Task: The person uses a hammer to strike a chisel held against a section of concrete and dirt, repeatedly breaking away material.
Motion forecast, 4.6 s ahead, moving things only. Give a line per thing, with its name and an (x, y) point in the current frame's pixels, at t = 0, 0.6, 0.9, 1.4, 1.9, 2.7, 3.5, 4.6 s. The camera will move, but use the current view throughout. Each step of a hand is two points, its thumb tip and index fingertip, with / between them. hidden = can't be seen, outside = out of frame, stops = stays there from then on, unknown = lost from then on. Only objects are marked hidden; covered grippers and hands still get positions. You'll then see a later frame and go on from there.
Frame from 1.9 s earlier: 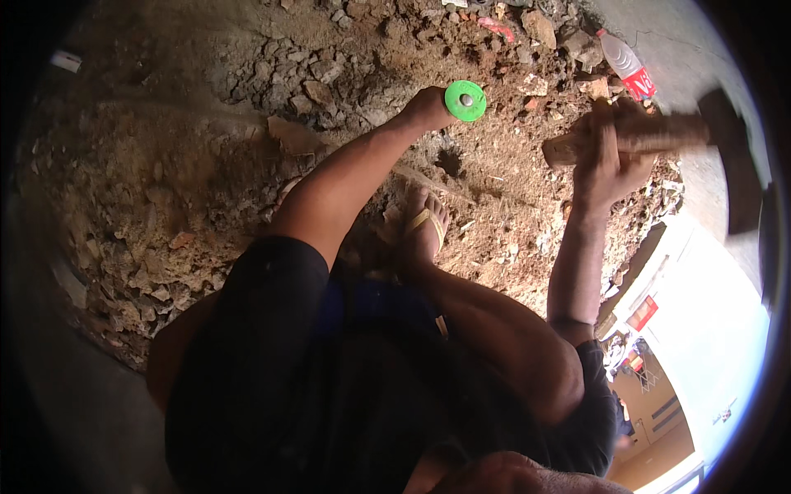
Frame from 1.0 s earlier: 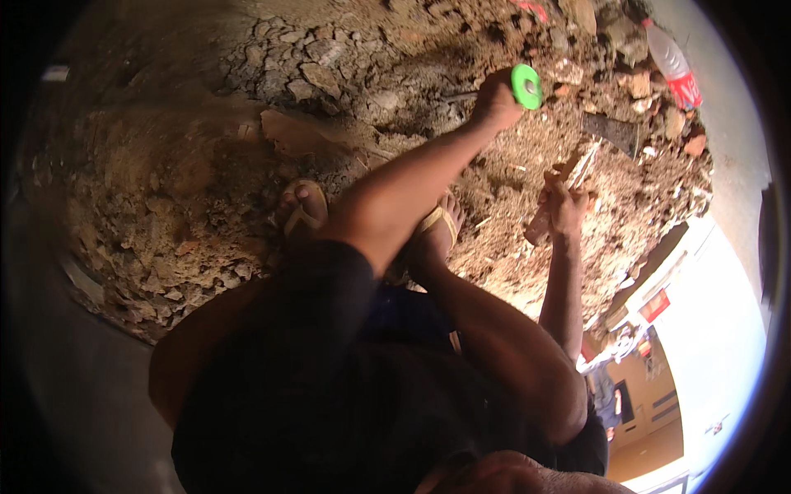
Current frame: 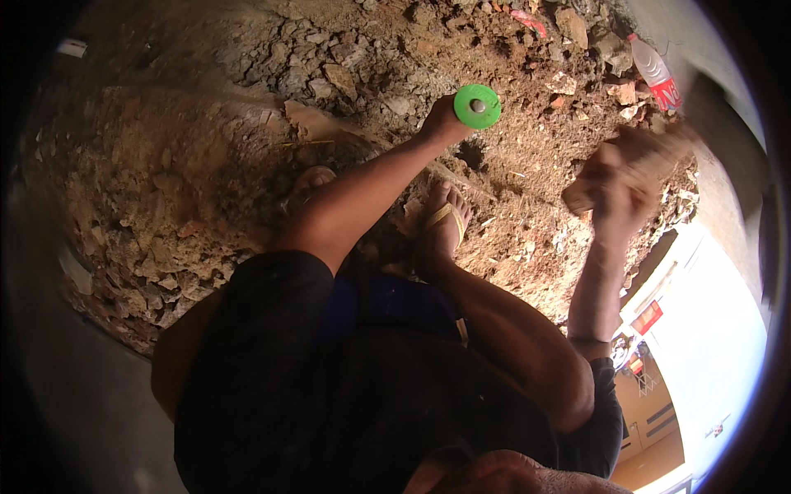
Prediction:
chisel with green hand guard: (475, 107) (480, 108) (483, 106) (490, 109) (495, 113) (489, 118) (428, 103) (440, 100)
wooden-handled hatchet hammer: (655, 154) (709, 178) (616, 140) (605, 129) (590, 184) (543, 145) (554, 173) (547, 159)
left hand: (482, 121)/(477, 105) (488, 121)/(484, 103) (494, 121)/(487, 103) (503, 122)/(495, 106) (497, 123)/(493, 110) (505, 128)/(502, 110) (458, 108)/(452, 103) (462, 116)/(457, 99)
right hand: (604, 155)/(606, 140) (687, 164)/(685, 122) (548, 103)/(550, 86) (553, 85)/(546, 77) (550, 160)/(549, 149) (524, 161)/(526, 160) (534, 186)/(531, 195) (529, 178)/(528, 175)

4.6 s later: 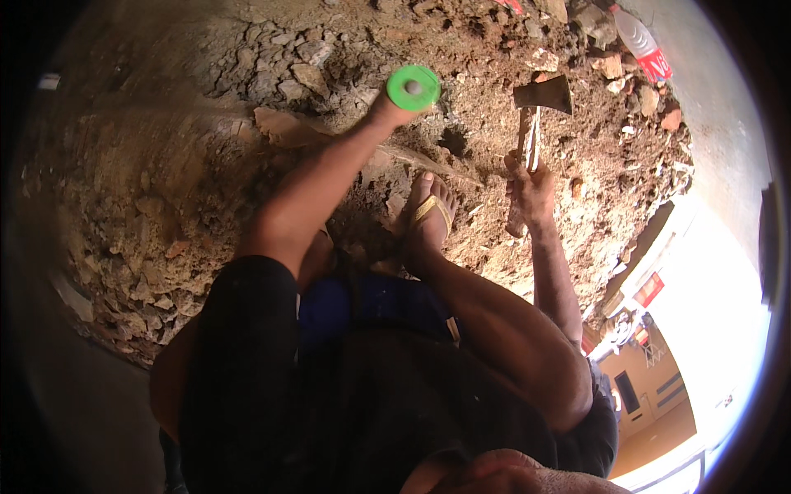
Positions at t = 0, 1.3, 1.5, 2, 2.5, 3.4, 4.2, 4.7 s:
chisel with green hand guard: (413, 89) (406, 94) (405, 104) (396, 97) (367, 83) (435, 81) (416, 29) (413, 62)
wooden-handled hatchet hammer: (530, 141) (511, 160) (510, 163) (511, 164) (503, 166) (508, 107) (524, 109) (508, 121)
left hand: (437, 104)/(431, 87) (434, 105)/(436, 99) (424, 111)/(425, 106) (426, 99)/(422, 93) (393, 87)/(387, 82) (451, 82)/(436, 71) (437, 45)/(416, 31) (437, 73)/(423, 64)
right hand: (513, 162)/(511, 159) (498, 178)/(491, 176) (497, 179)/(491, 189) (498, 182)/(497, 197) (491, 184)/(487, 198) (494, 137)/(500, 127) (512, 136)/(508, 144) (497, 152)/(500, 139)

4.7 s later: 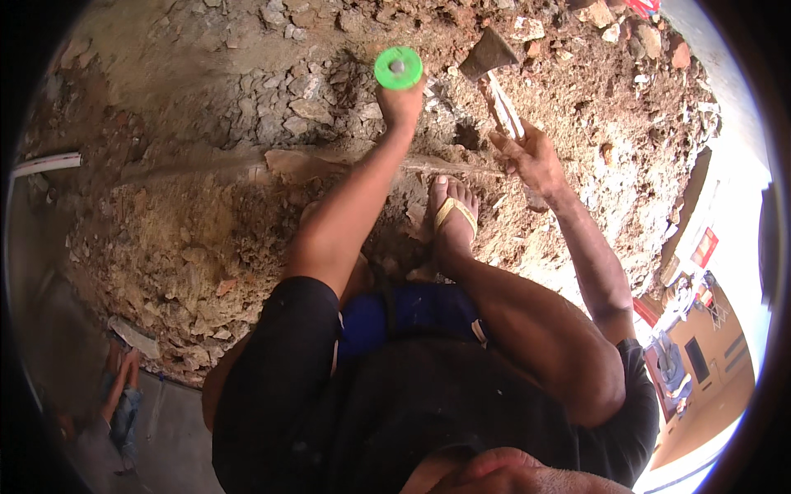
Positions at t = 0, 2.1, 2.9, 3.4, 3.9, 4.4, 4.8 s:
chisel with green hand guard: (399, 70) (441, 79) (399, 39) (393, 50) (378, 95) (396, 140) (412, 157)
wooden-handled hatchet hammer: (504, 106) hidden (549, 121) (534, 123) (535, 162) (527, 161) (525, 162)
left hand: (425, 74)/(409, 69) (449, 83)/(441, 76) (415, 46)/(405, 36) (414, 58)/(403, 52) (410, 104)/(405, 92) (409, 157)/(417, 141) (428, 160)/(434, 151)

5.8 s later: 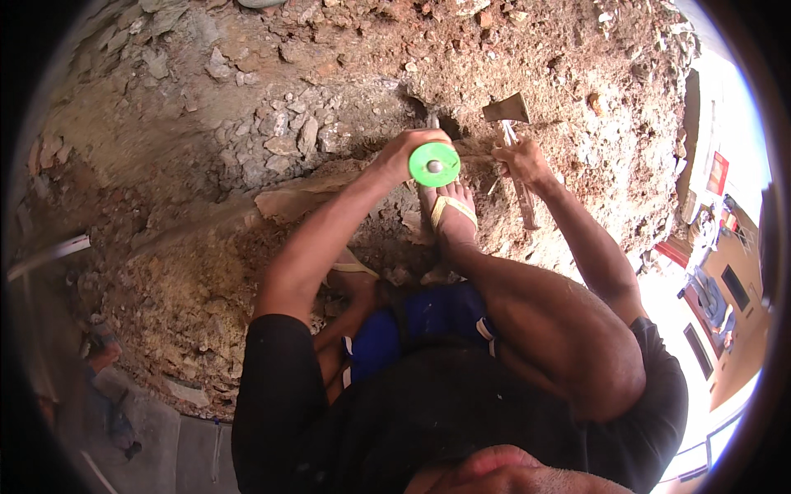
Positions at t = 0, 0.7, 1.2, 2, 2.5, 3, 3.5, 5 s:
chisel with green hand guard: (434, 162) (437, 157) (368, 162) (333, 126) (326, 129) (357, 107) (362, 114) (430, 97)
wooden-handled hatchet hammer: (510, 143) (514, 139) (513, 147) (510, 138) (507, 128) (501, 113) (500, 105) (482, 102)
left hand: (448, 164)/(448, 152) (445, 161)/(451, 146) (389, 168)/(391, 148) (364, 125)/(364, 115) (350, 135)/(349, 124) (376, 104)/(371, 96) (387, 107)/(383, 98) (441, 92)/(434, 85)
right hand: (497, 152)/(497, 157) (498, 145)/(498, 153) (500, 156)/(500, 161) (495, 143)/(491, 149) (495, 139)/(490, 134) (482, 121)/(484, 107) (485, 113)/(484, 97) (485, 124)/(483, 110)

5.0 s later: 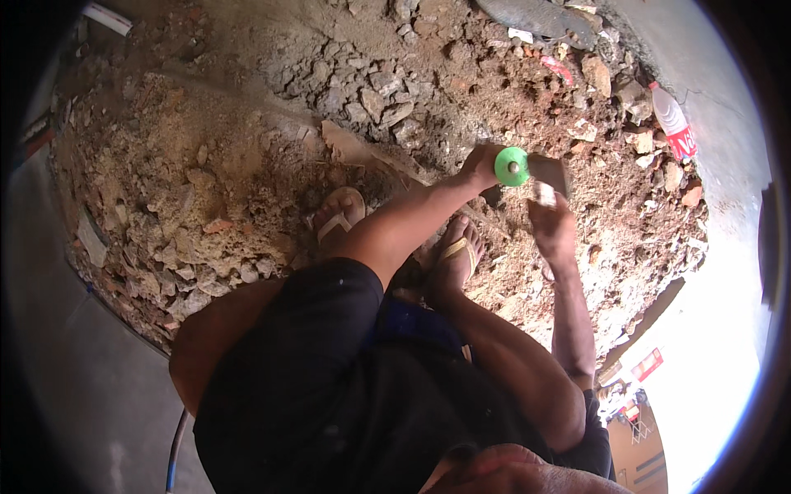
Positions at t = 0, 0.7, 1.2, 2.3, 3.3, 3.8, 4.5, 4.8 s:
chisel with green hand guard: (509, 167) (491, 189) (460, 194) (498, 110) (531, 149) (526, 149) (539, 150) (535, 143)
wooden-handled hatchet hammer: (545, 198) (626, 239) (562, 194) (582, 204) (627, 224) (617, 227) (656, 318) (599, 199)
left hand: (521, 170)/(519, 162) (499, 196)/(503, 180) (470, 197)/(477, 187) (516, 125)/(512, 112) (537, 151)/(536, 140) (534, 156)/(533, 144) (533, 151)/(527, 143) (538, 150)/(532, 142)
right hand: (536, 213)/(541, 203) (616, 230)/(618, 220) (574, 186)/(578, 177) (574, 200)/(579, 188) (602, 223)/(612, 207) (594, 220)/(595, 216) (626, 249)/(627, 237) (580, 198)/(585, 187)

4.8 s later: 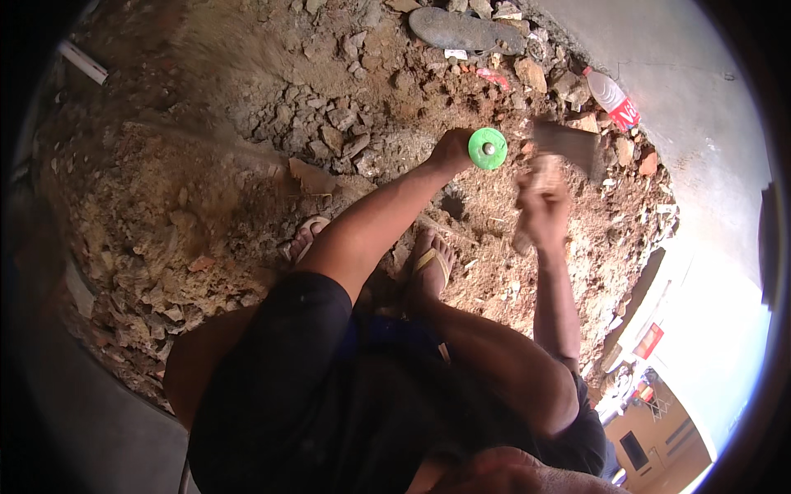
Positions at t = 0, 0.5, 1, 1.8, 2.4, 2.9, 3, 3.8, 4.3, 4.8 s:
wooden-handled hatchet hammer: (546, 178) (565, 165) (559, 172) (674, 211) (624, 211) (658, 240) (633, 253) (618, 198) (635, 194) (598, 184)
right hand: (528, 181)/(531, 171) (554, 149)/(566, 138) (560, 154)/(562, 144) (667, 194)/(671, 166) (596, 193)/(596, 178) (621, 206)/(614, 196) (578, 202)/(576, 193) (591, 187)/(587, 188) (609, 176)/(604, 169) (573, 176)/(575, 168)

